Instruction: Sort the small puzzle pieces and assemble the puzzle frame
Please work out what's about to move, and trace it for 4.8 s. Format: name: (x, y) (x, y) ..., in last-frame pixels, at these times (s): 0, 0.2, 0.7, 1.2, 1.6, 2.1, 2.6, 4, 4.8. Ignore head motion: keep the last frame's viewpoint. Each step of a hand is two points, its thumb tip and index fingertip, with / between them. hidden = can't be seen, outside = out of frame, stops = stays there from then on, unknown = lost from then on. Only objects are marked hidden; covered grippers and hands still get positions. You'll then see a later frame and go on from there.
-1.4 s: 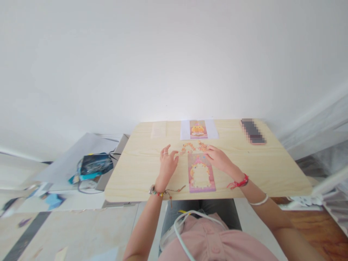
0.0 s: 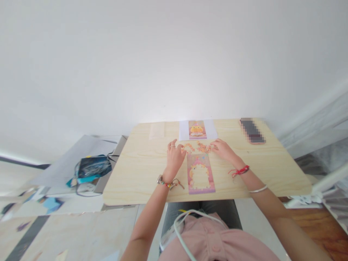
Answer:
left hand: (184, 151)/(183, 148) (181, 154)/(181, 152) (182, 157)/(182, 154) (192, 154)/(192, 151) (199, 154)/(204, 151) (194, 157)/(198, 152) (177, 155)/(177, 150) (177, 155)/(178, 153) (179, 153)/(180, 151)
right hand: (213, 148)/(209, 148) (211, 149)/(208, 149) (211, 150)/(211, 149) (211, 150)/(211, 150) (213, 149)/(211, 148) (210, 148)/(211, 149) (210, 151)/(207, 150) (206, 146)/(205, 145) (198, 141)/(199, 143)

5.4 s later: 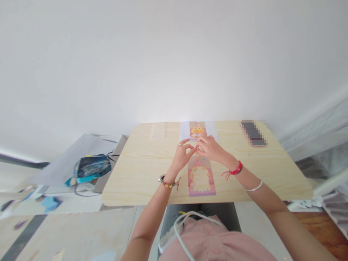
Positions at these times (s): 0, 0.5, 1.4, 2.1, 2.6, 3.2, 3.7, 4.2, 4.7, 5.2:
small pink-orange puzzle piece: (196, 148) (199, 159) (198, 165) stops
small yellow-orange puzzle piece: hidden (186, 146) (186, 146) (186, 146) (186, 146) (186, 146) (185, 146) (194, 153) (203, 165) (204, 168)
left hand: (195, 148)/(195, 151) (197, 160)/(198, 163) (196, 167)/(198, 165) (196, 170)/(200, 166) (184, 162)/(187, 158) (177, 150)/(178, 148) (184, 147)/(183, 148) (192, 154)/(192, 153) (202, 168)/(201, 166) (202, 170)/(202, 171)
right hand: (197, 150)/(197, 148) (202, 162)/(203, 161) (201, 167)/(201, 168) (205, 170)/(202, 170) (212, 157)/(207, 158) (205, 154)/(203, 156) (204, 155)/(203, 158) (200, 155)/(196, 151) (207, 168)/(205, 169) (208, 171)/(205, 172)

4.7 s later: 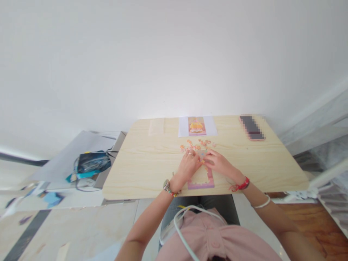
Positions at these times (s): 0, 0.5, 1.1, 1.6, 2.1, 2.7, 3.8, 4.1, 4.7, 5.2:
small orange puzzle piece: hidden (209, 148) (209, 148) (209, 148) (209, 147) (201, 157) (199, 156) (199, 158) (193, 164) (193, 164)
left hand: (201, 163)/(200, 161) (201, 165)/(201, 165) (200, 165)/(200, 165) (200, 165)/(201, 167) (188, 160)/(190, 157) (187, 163)/(189, 160) (198, 160)/(199, 157) (197, 160)/(197, 160) (189, 168)/(190, 167) (189, 167)/(190, 168)
right hand: (206, 163)/(203, 163) (207, 166)/(204, 166) (208, 167)/(208, 170) (210, 166)/(207, 167) (211, 149)/(210, 150) (201, 159)/(202, 161) (205, 159)/(199, 158) (201, 159)/(200, 160) (196, 166)/(195, 164) (195, 166)/(194, 164)

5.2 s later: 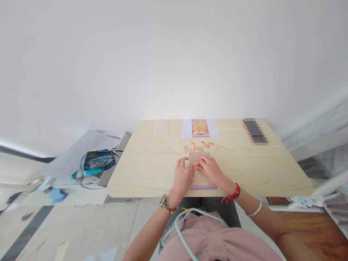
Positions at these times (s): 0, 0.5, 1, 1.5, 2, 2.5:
right hand: (197, 168)/(196, 165) (198, 168)/(198, 171) (213, 153)/(211, 155) (213, 145)/(213, 145) (212, 146)/(213, 145) (215, 144)/(210, 142)

